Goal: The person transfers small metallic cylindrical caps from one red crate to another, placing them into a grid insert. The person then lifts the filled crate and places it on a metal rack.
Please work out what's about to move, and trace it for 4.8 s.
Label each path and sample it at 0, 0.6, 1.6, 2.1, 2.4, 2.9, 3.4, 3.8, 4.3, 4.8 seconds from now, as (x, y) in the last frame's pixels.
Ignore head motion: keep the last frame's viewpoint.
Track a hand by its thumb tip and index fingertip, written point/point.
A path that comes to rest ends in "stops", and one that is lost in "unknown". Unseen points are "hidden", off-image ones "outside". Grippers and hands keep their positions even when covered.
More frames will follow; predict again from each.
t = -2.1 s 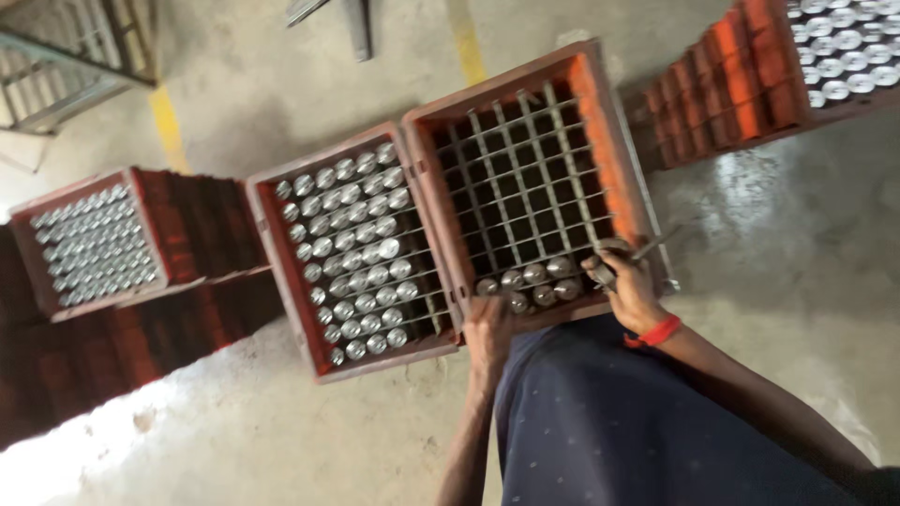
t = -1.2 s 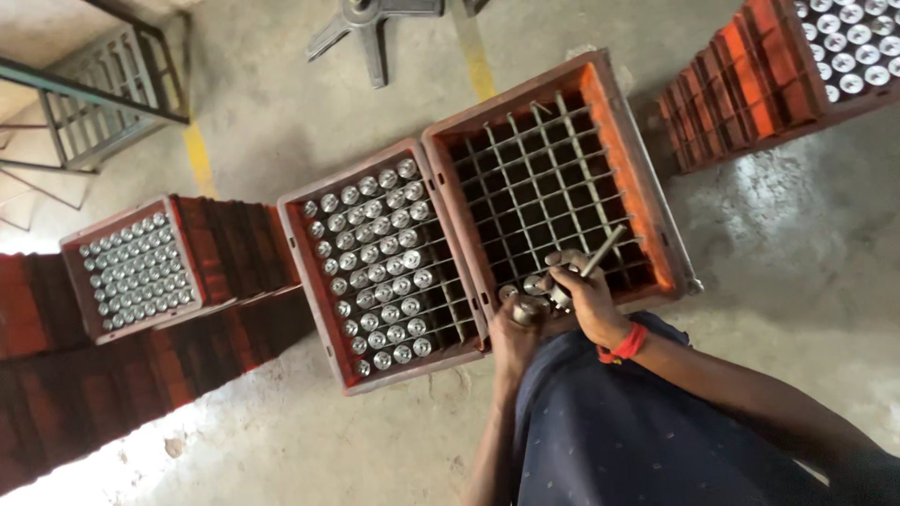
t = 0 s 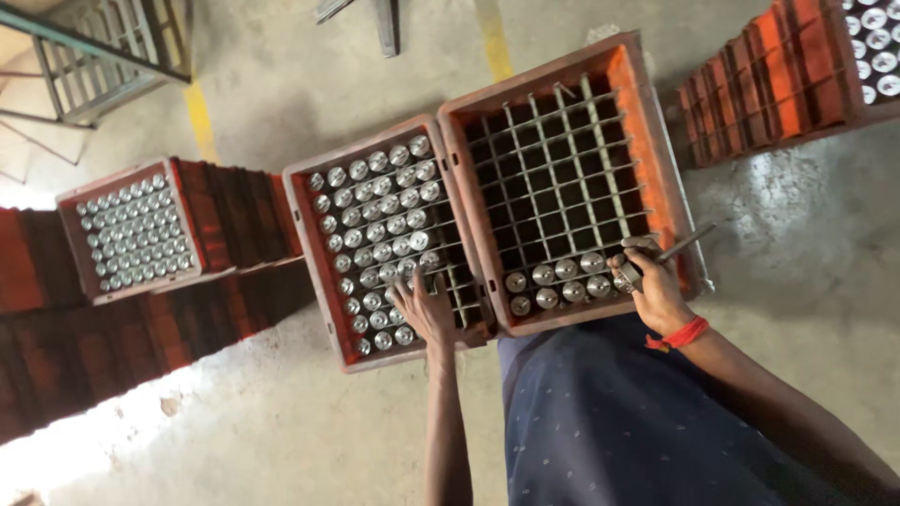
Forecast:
metal gauge tool with long rod: (654, 260) (610, 272) (693, 253) (664, 276) (642, 277) (587, 278) (634, 273) (693, 268) (680, 271) (651, 286)
shiny metal cylindrical cap: (429, 261) (446, 287) (599, 270) stops
shiny metal cylindrical cap: (418, 240) (418, 240) (418, 240) (418, 240) (402, 259) (527, 310) (589, 309) (634, 285) stops
shiny metal cylindrical cap: (429, 191) (429, 191) (429, 191) (429, 191) (429, 191) (429, 191) (429, 191) (429, 191) (429, 191) (390, 251)
left hand: (442, 277)/(421, 267) (468, 277)/(470, 278) (583, 308)/(601, 267) (427, 267)/(409, 259) (427, 260)/(407, 251) (538, 310)/(532, 300) (607, 329)/(586, 294) (600, 331)/(620, 312) (424, 228)/(400, 214) (413, 245)/(388, 235)
right hand: (629, 251)/(626, 244) (580, 271)/(574, 265) (666, 240)/(664, 231) (640, 264)/(635, 257) (618, 269)/(617, 263) (559, 272)/(555, 266) (603, 275)/(598, 260) (670, 255)/(669, 244) (656, 257)/(654, 248) (626, 274)/(626, 266)

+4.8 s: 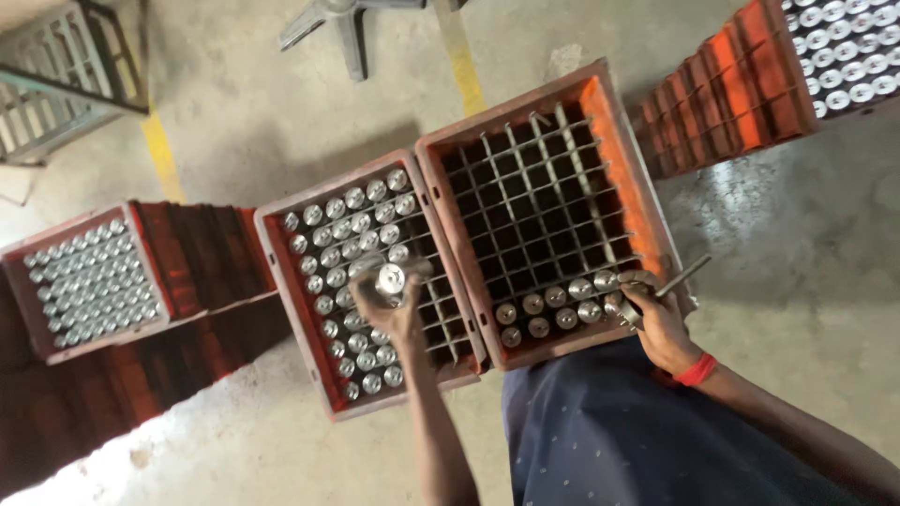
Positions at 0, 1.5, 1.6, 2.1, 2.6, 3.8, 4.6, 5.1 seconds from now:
metal gauge tool with long rod: (652, 297) (716, 283) (707, 284) (662, 289) (601, 282) (642, 281) (602, 280) (622, 271)
shiny metal cylindrical cap: (394, 278) (637, 272) stops
shiny metal cylindrical cap: (398, 253) (398, 253) (398, 253) (390, 269) (558, 323) (500, 292) stops
shiny metal cylindrical cap: (390, 233) (390, 233) (390, 233) (390, 233) (390, 233) (390, 233) (551, 320) (563, 321)
left hand: (417, 272)/(389, 262) (509, 304)/(509, 293) (432, 289)/(424, 281) (407, 270)/(384, 260) (570, 324)/(558, 308) (404, 247)/(376, 236) (569, 318)/(557, 311) (585, 333)/(555, 302)
right hand: (627, 287)/(626, 279) (690, 273)/(683, 261) (683, 271)/(679, 262) (634, 277)/(630, 270) (571, 274)/(566, 267) (618, 273)/(614, 268) (573, 276)/(568, 268) (594, 269)/(590, 261)

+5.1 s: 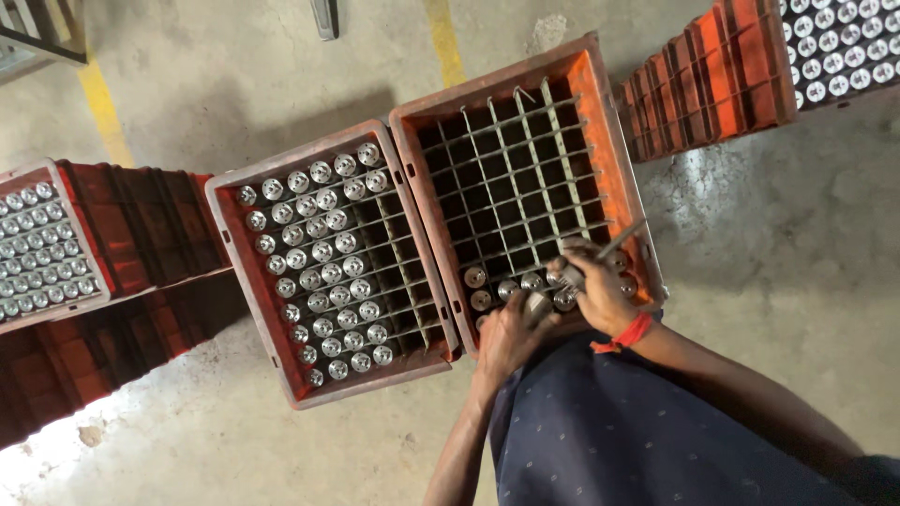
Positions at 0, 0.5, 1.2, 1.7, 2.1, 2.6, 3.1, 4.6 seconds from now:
metal gauge tool with long rod: (596, 257) (615, 266) (608, 274) (566, 282) (611, 238) (620, 257) (620, 266) (627, 256)
shiny metal cylindrical cap: (536, 306) (496, 269) stops
shiny metal cylindrical cap: (375, 180) (375, 180) (365, 246) (538, 317) (530, 283) (521, 261) stops
shiny metal cylindrical cap: (354, 188) (354, 188) (354, 188) (354, 188) (354, 188) (354, 188) (345, 214) (544, 254)
left hand: (556, 318)/(528, 287) (444, 267)/(446, 258) (384, 254)/(372, 226) (557, 326)/(544, 312) (544, 297)/(524, 268) (402, 221)/(402, 224) (361, 211)/(334, 206) (399, 196)/(392, 203)
right hand: (568, 254)/(565, 246) (584, 274)/(583, 258) (584, 269)/(582, 262) (534, 278)/(529, 274) (584, 230)/(581, 223) (596, 249)/(590, 244) (593, 262)/(590, 254) (603, 249)/(599, 242)

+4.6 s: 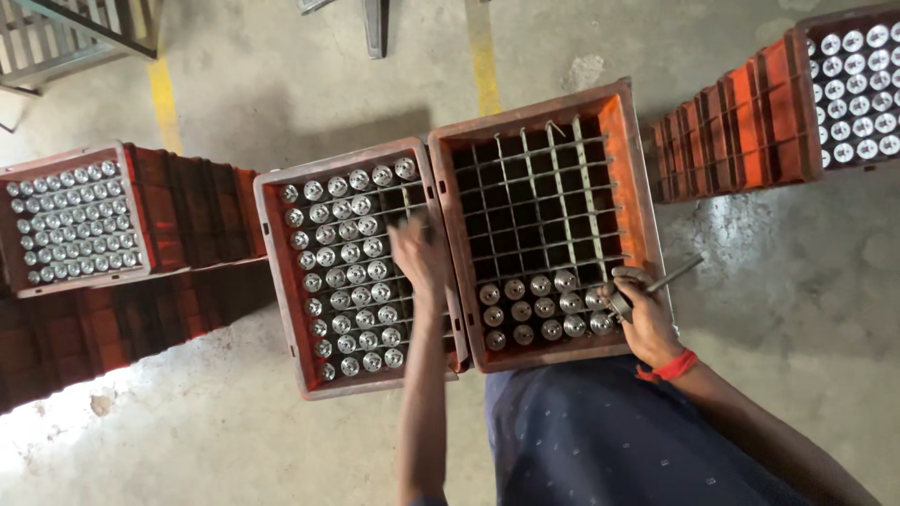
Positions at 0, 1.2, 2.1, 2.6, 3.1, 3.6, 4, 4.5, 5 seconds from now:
metal gauge tool with long rod: (644, 291) (587, 308) (652, 290) (638, 298) (587, 286) (678, 257) (678, 277) (625, 294) (579, 284)
shiny metal cylindrical cap: (404, 167) (560, 339) (588, 274) stops
shiny metal cylindrical cap: (381, 174) (381, 174) (381, 174) (381, 221) (552, 320) (609, 279) (616, 271) stops
shiny metal cylindrical cap: (387, 315) (387, 315) (387, 315) (387, 315) (387, 315) (387, 315) (387, 315) (373, 335) (541, 330)
left hand: (431, 209)/(424, 215) (573, 354)/(564, 340) (398, 185)/(372, 173) (379, 233)/(365, 213) (560, 330)/(549, 295) (606, 297)/(602, 256) (496, 309)/(498, 301) (394, 321)/(372, 317) (556, 331)/(544, 315)
right hand: (621, 282)/(617, 274) (555, 306)/(550, 302) (627, 278)/(623, 271) (615, 289)/(611, 282) (559, 279)/(557, 273) (652, 238)/(647, 233) (650, 265)/(643, 263) (601, 284)/(598, 279) (550, 279)/(545, 277)

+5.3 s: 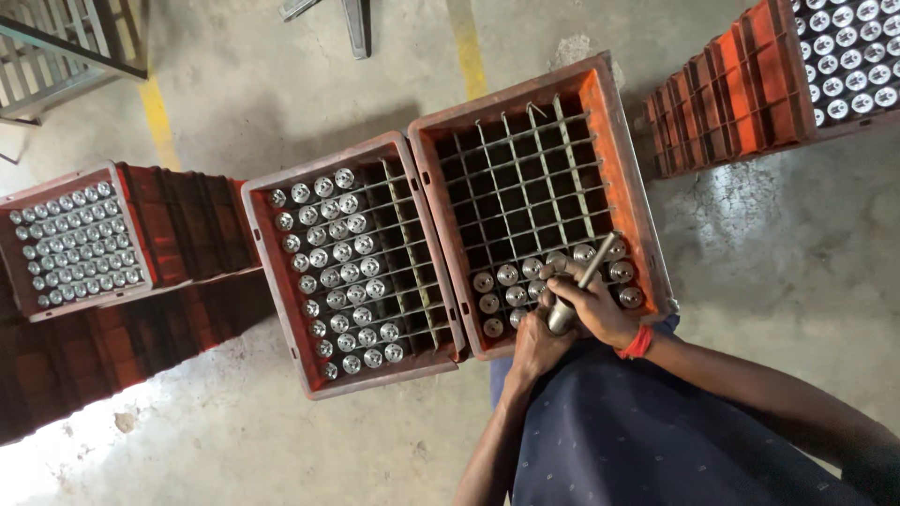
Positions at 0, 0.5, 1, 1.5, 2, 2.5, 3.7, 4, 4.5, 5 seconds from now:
metal gauge tool with long rod: (581, 282) (617, 247) (616, 259) (586, 272) (573, 274) (621, 238) (575, 262) (580, 276) (622, 235) (625, 258)
shiny metal cylindrical cap: (560, 319) (475, 260) stops
shiny metal cylindrical cap: (388, 332) (388, 332) (391, 327) (451, 292) (551, 301) (497, 251) stops
shiny metal cylindrical cap: (394, 353) (394, 353) (394, 353) (394, 353) (394, 353) (394, 353) (521, 295) (553, 304) (523, 248) (527, 243)
left hand: (580, 326)/(566, 310) (481, 284)/(483, 251) (409, 318)/(382, 314) (483, 281)/(476, 278) (567, 307)/(548, 287) (496, 277)/(502, 245) (533, 296)/(520, 281) (567, 308)/(551, 293) (513, 283)/(527, 241) (392, 282)/(370, 273)
right hand: (552, 284)/(544, 281) (591, 240)/(590, 235) (590, 253)/(589, 251) (560, 273)/(555, 265) (543, 271)/(538, 268) (596, 229)/(593, 225) (549, 254)/(545, 250) (550, 269)/(544, 264) (598, 223)/(595, 220) (601, 252)/(598, 248)

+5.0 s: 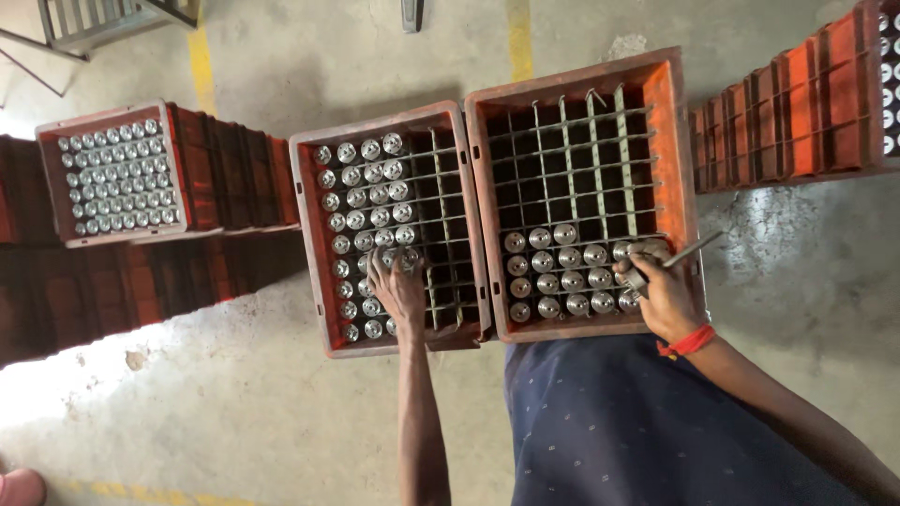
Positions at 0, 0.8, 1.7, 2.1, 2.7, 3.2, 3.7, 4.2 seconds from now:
metal gauge tool with long rod: (661, 266) (615, 265) (685, 238) (670, 263) (613, 269) (618, 267) (697, 249) (674, 272)
shiny metal cylindrical cap: (409, 257) (577, 299) (597, 233) stops
shiny metal cylindrical cap: (405, 235) (405, 235) (405, 235) (405, 235) (517, 274) (586, 300) (620, 228) (620, 228)
left hand: (420, 258)/(400, 245) (582, 313)/(574, 289) (568, 268)/(587, 237) (419, 234)/(393, 224) (537, 272)/(531, 269) (601, 315)/(583, 291) (578, 258)/(592, 238) (416, 215)/(394, 209)
right hand: (637, 256)/(634, 252) (591, 254)/(588, 249) (663, 218)/(657, 216) (644, 253)/(642, 246) (584, 262)/(581, 258) (589, 261)/(584, 257) (661, 242)/(660, 228) (650, 264)/(650, 256)

